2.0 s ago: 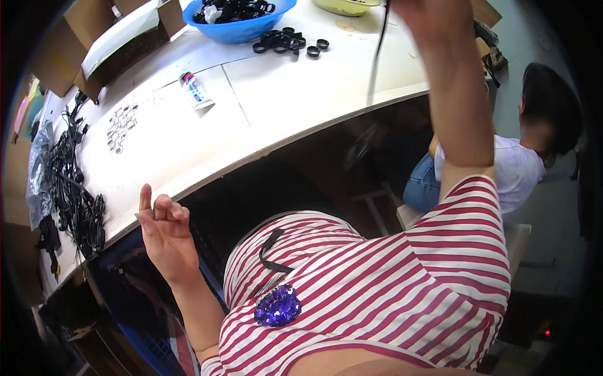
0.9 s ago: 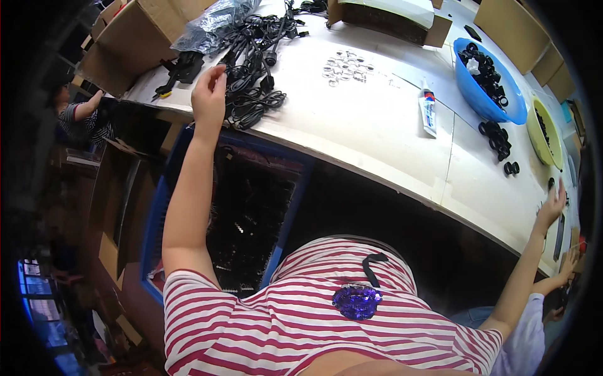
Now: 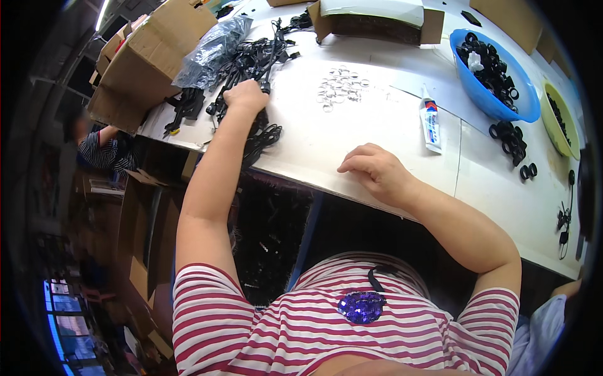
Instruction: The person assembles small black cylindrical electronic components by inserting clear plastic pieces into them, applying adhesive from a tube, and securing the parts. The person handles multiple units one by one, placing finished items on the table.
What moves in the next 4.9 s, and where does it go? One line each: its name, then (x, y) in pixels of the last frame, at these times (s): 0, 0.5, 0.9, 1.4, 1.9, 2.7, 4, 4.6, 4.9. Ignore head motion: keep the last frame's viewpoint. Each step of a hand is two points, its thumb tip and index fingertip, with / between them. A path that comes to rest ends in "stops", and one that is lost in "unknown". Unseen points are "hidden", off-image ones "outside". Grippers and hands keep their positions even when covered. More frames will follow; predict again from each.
black gooseneck lamp with cable: (236, 89) (190, 76) (159, 99) (324, 165) (362, 214) (391, 232) (379, 241) (386, 233) (386, 236)
left hand: (268, 96)/(251, 94) (186, 70)/(195, 68) (143, 82)/(154, 73) (348, 194)/(348, 180) (308, 193)/(337, 161) (400, 241)/(408, 224) (366, 235)/(365, 232) (366, 224)/(373, 223) (370, 234)/(374, 232)
right hand: (358, 171)/(346, 170) (353, 176)/(344, 176) (353, 174)/(347, 173) (347, 217)/(345, 195) (373, 261)/(379, 234) (384, 233)/(384, 218) (382, 243)/(383, 240) (384, 237)/(383, 228) (389, 239)/(386, 233)

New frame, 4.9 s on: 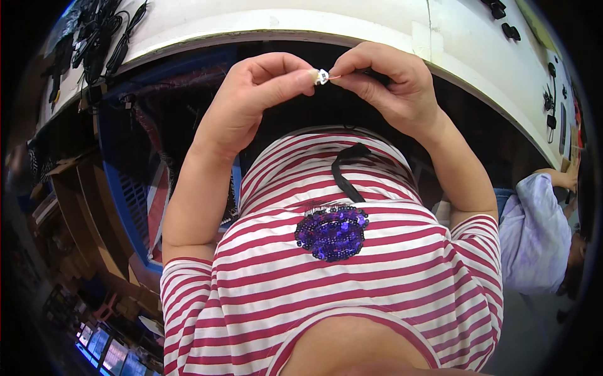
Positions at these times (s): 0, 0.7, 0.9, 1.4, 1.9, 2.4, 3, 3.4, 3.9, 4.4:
black gooseneck lamp with cable: (339, 77) (323, 70) (322, 72) (320, 76) (308, 60) (281, 75) (187, 52) (254, 60) (253, 67) (251, 66)
white adhesive tube: outside outside outside outside outside outside (272, 67) (326, 71) (312, 77) (306, 81)
left hand: (311, 77)/(316, 76) (306, 64)/(309, 71) (301, 66)/(305, 75) (293, 81)/(297, 82) (320, 73)/(325, 46) (311, 82)/(300, 71) (217, 38)/(227, 27) (306, 66)/(298, 43) (308, 73)/(306, 53) (304, 69)/(296, 58)
right hand: (344, 82)/(337, 73) (336, 78)/(329, 68) (338, 81)/(330, 73) (319, 75)/(309, 61) (350, 70)/(354, 54) outside (264, 45)/(282, 39) (307, 54)/(333, 55) (297, 62)/(330, 68) (292, 58)/(323, 67)

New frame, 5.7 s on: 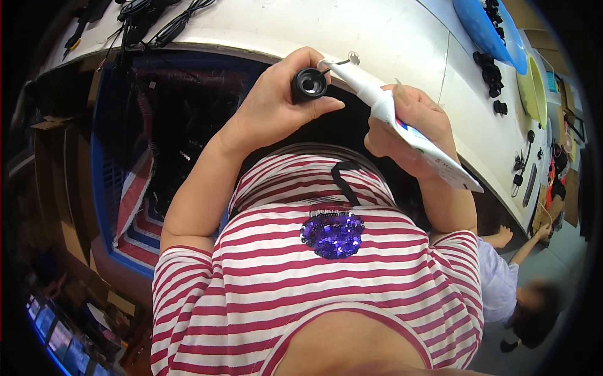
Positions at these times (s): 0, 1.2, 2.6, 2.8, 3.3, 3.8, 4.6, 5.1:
black gooseneck lamp with cable: (309, 85) (302, 75) (284, 53) (292, 59) (288, 70) (251, 47) (314, 63) (330, 72)
white adhesive tube: (405, 130) (413, 122) (420, 17) stops
clear plastic lens: hidden hidden hidden hidden hidden outside (325, 52) (332, 67)
left hand: (339, 108)/(326, 81) (334, 99)/(320, 76) (311, 78)/(305, 18) (316, 82)/(311, 20) (308, 96)/(310, 27) (255, 63)/(276, 23) (326, 83)/(324, 71) (336, 88)/(344, 73)
right hand: (395, 84)/(374, 107) (389, 81)/(381, 110) (280, 134)/(281, 131) (268, 138)/(269, 140) (285, 146)/(288, 141) outside (336, 68)/(321, 38) (488, 95)/(496, 92)

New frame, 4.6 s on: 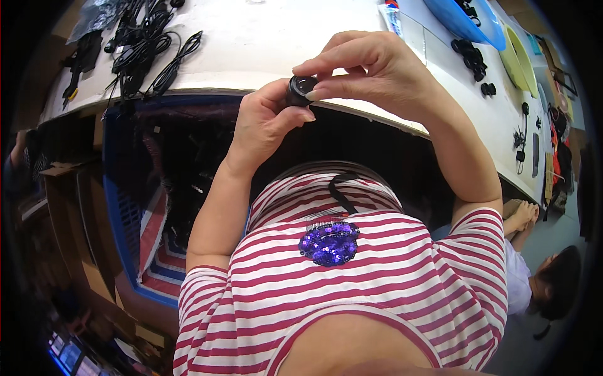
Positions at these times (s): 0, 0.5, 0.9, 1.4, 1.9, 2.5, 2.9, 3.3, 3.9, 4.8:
black gooseneck lamp with cable: (299, 93) (314, 100) (314, 102) (283, 101) (298, 92) (307, 103) (311, 109) (311, 105) (316, 113) (321, 119)
clear plastic lens: (304, 85) (314, 95) (315, 99) (284, 97) (305, 87) hidden hidden hidden hidden hidden
black plastic ring cap: (485, 90) (482, 79) (476, 80) (338, 54) (312, 79) (321, 95) (324, 107) (323, 100) (327, 110) (335, 118)
left hand: (312, 110)/(310, 97) (321, 115)/(328, 96) (328, 119)/(332, 96) (296, 118)/(301, 94) (306, 111)/(308, 91) (316, 118)/(317, 102) (317, 125)/(321, 107) (318, 122)/(320, 106) (323, 127)/(325, 111) (331, 132)/(331, 116)
right hand: (317, 97)/(298, 72) (471, 79)/(479, 73) (467, 82)/(472, 73) (337, 65)/(338, 44) (331, 95)/(313, 62) (332, 109)/(322, 81) (335, 115)/(317, 89) (334, 119)/(319, 84) (335, 122)/(320, 92) (350, 125)/(326, 96)

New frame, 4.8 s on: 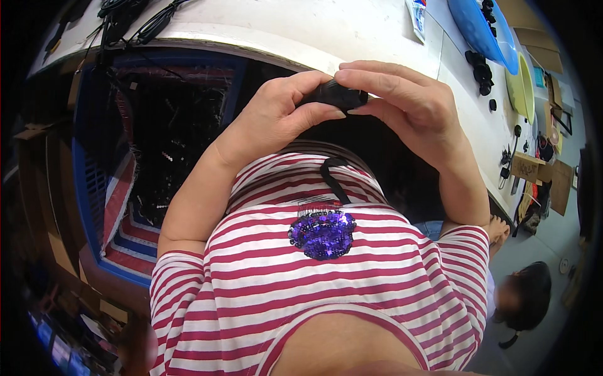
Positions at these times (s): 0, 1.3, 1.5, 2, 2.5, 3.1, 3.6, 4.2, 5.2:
black gooseneck lamp with cable: (332, 95) (324, 86) (325, 87) (328, 82) (336, 89) (331, 93) (336, 93) (352, 100) (366, 112)
black plastic ring cap: (357, 97) (350, 85) (351, 86) (357, 80) hidden hidden hidden hidden hidden
left hand: (339, 111)/(342, 95) (332, 106)/(333, 91) (333, 107)/(333, 92) (336, 104)/(336, 88) (317, 106)/(322, 83) (309, 109)/(318, 93) (322, 109)/(319, 95) (327, 117)/(325, 107) (341, 123)/(344, 103)
right hand: (364, 109)/(348, 71) (346, 106)/(352, 72) (346, 109)/(352, 71) (356, 103)/(355, 63) (350, 115)/(353, 76) (335, 121)/(354, 88) (335, 120)/(355, 87) (337, 133)/(362, 100) (366, 125)/(376, 103)

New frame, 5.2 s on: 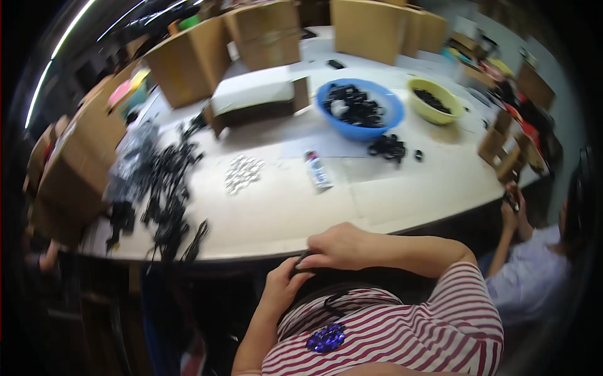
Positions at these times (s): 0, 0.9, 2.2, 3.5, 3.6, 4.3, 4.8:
black gooseneck lamp with cable: (303, 261) (426, 199) (438, 163) stops
black gooseneck lamp with cable: hidden hidden (156, 200) (148, 206) (146, 203) (136, 220) (182, 224)
left hand: (310, 271)/(307, 258) (254, 256)/(263, 229) (159, 193)/(153, 195) (152, 187)/(155, 192) (145, 185)/(150, 187) (126, 203)/(132, 199) (176, 199)/(182, 198)
right hand: (312, 266)/(319, 249) (440, 163)/(414, 182) (312, 200)/(303, 195) (302, 217)/(296, 215) (304, 216)/(297, 214) (297, 217)/(292, 216) (215, 240)/(202, 221)

